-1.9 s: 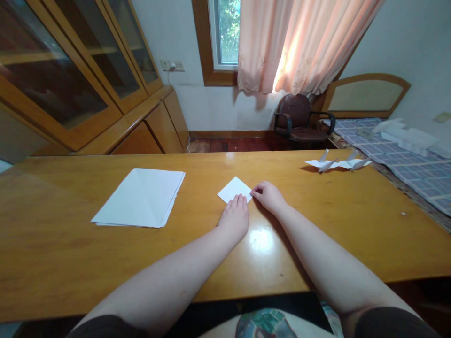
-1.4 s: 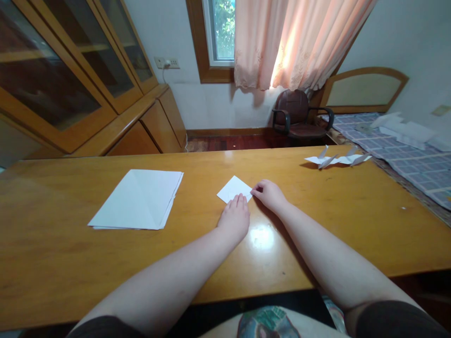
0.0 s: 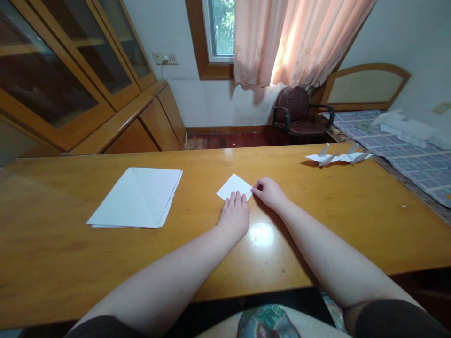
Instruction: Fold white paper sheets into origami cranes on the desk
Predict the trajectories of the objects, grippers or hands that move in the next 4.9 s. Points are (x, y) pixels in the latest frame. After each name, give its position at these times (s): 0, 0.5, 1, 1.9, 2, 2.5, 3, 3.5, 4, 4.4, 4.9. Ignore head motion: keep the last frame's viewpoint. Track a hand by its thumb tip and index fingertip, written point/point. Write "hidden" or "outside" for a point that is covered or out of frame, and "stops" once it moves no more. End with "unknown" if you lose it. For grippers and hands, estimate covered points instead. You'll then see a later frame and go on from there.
right hand: (252, 190)/(255, 192) (252, 189)/(254, 191) (252, 188)/(254, 191) (252, 188)/(255, 190) (253, 188)/(255, 189) (262, 184)/(256, 184) (259, 192)/(253, 192) (258, 194)/(252, 194) (265, 191)/(260, 193) (264, 193)/(257, 191) (260, 192)/(253, 192)

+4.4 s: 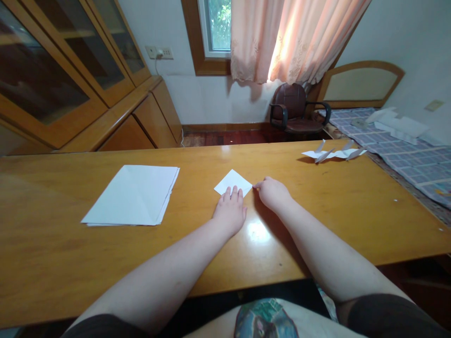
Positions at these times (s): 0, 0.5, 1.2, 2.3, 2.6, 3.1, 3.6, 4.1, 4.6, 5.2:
right hand: (261, 189)/(254, 188) (257, 189)/(250, 189) (255, 191)/(248, 190) (254, 191)/(248, 190) (253, 190)/(248, 190) (249, 195)/(241, 193) (256, 190)/(251, 189) (248, 193)/(241, 192) (242, 206)/(237, 202) (241, 205)/(239, 200)

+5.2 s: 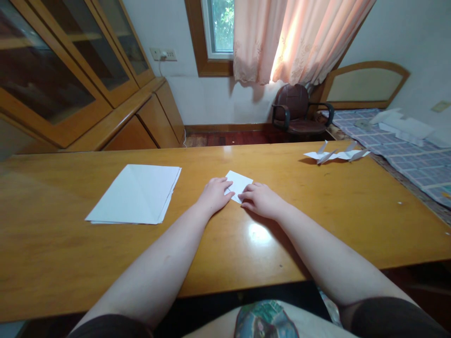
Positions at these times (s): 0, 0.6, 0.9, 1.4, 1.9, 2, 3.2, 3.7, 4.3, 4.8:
small folded white paper: (237, 186) (237, 186) (237, 185) (237, 186) (235, 186) (235, 187) (238, 187) (240, 188) (246, 193) (249, 194)
left hand: (234, 193)/(233, 184) (234, 193)/(234, 183) (234, 193)/(234, 183) (227, 184)/(231, 181) (218, 181)/(224, 180) (215, 180)/(222, 176) (240, 200)/(239, 184) (233, 197)/(243, 188) (241, 203)/(248, 192) (245, 206)/(254, 194)
right hand: (242, 205)/(240, 201) (241, 203)/(235, 198) (241, 204)/(235, 201) (241, 204)/(236, 201) (241, 203)/(236, 200) (241, 203)/(236, 200) (254, 184)/(249, 183) (258, 189)/(249, 189) (252, 189)/(256, 192) (252, 184)/(255, 187)

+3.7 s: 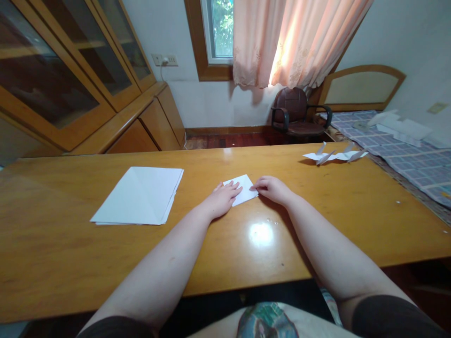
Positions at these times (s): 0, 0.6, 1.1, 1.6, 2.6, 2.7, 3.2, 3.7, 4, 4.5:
small folded white paper: (242, 190) (247, 194) stops
left hand: (234, 198)/(244, 189) (242, 204)/(249, 193) (246, 206)/(256, 195) (247, 210)/(255, 197) (239, 215)/(249, 219) (239, 216)/(249, 219) (243, 214)/(257, 214) unknown
right hand: (258, 190)/(250, 190) (253, 190)/(257, 193) (253, 185)/(256, 188) (254, 186)/(256, 188) (258, 197)/(258, 196) (257, 193)/(259, 195) (253, 191)/(259, 193) stops

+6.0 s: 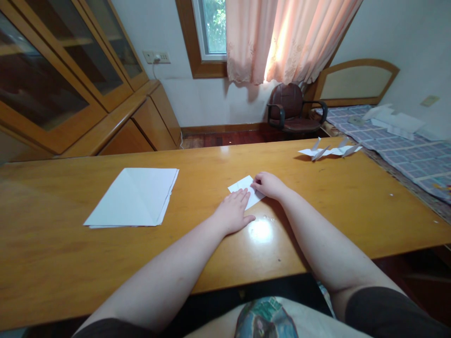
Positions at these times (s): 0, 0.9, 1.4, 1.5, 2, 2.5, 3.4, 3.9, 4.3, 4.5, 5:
left hand: (255, 218)/(251, 193) (254, 218)/(251, 191) (254, 218)/(249, 189) (254, 218)/(250, 189) (245, 202)/(249, 197) (249, 206)/(249, 196) (244, 206)/(248, 185) (241, 201)/(246, 192) (242, 199)/(243, 200) (241, 198)/(242, 200) (243, 202)/(247, 198)
right hand: (252, 184)/(256, 187) (252, 183)/(255, 186) (252, 182)/(254, 184) (252, 182)/(254, 184) (251, 182)/(253, 185) (251, 182)/(253, 184) (249, 199)/(248, 196) (244, 206)/(245, 206) (244, 198)/(246, 197) (247, 197)/(249, 195) (250, 191)/(252, 191)

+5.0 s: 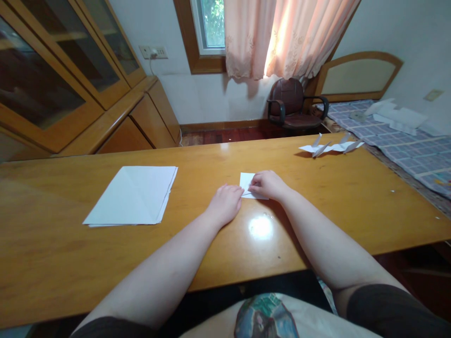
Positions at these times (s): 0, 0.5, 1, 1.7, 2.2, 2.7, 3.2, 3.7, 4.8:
left hand: (242, 200)/(246, 195) (261, 221)/(255, 199) (261, 222)/(254, 199) (261, 221)/(253, 199) (264, 223)/(255, 201) (263, 219)/(250, 195) (262, 219)/(250, 193) (263, 219)/(250, 192) (262, 214)/(253, 189)
right hand: (250, 189)/(252, 188) (248, 188)/(251, 188) (249, 189)/(251, 188) (248, 188)/(251, 188) (248, 189)/(251, 188) (248, 189)/(252, 186) (254, 181)/(259, 183) (254, 181)/(258, 182) (261, 183)/(265, 185)

